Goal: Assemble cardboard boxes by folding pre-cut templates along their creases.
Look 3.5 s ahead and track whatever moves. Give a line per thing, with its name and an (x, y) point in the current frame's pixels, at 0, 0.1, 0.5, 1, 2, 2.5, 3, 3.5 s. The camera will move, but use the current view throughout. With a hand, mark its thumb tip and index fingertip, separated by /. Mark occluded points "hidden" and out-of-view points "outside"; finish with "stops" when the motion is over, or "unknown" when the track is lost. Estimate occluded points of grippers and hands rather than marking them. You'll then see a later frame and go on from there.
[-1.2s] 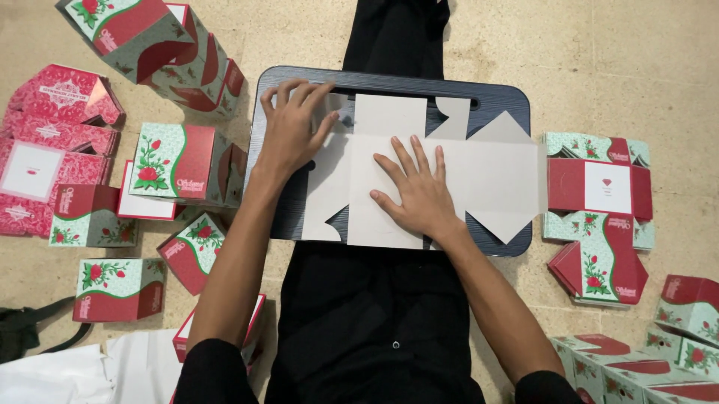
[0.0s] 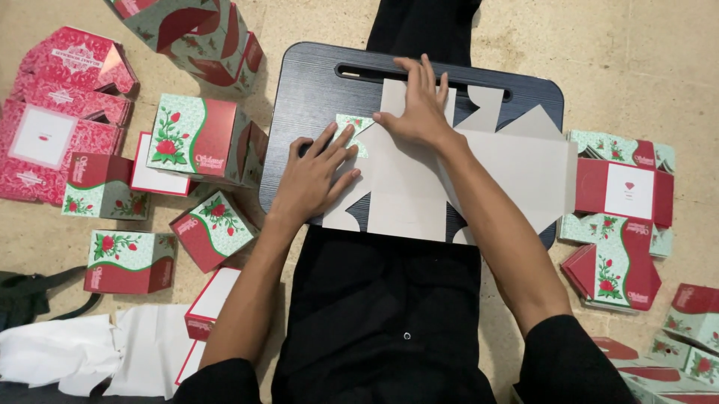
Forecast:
flat cardboard box template: (447, 167) (447, 168) (446, 163) (446, 163) (445, 160) (445, 161) (448, 159) (448, 152)
left hand: (357, 172)/(353, 152) (356, 172)/(355, 151) (357, 173)/(353, 151) (370, 181)/(353, 147) (360, 176)/(354, 139) (380, 169)/(370, 124) (393, 204)/(397, 188) (404, 170)/(402, 136)
right hand: (371, 116)/(394, 65) (369, 118)/(389, 60) (335, 113)/(350, 58) (353, 113)/(363, 60) (463, 205)/(464, 184) (447, 250)/(457, 198) (482, 228)/(463, 199) (488, 184)/(483, 185)

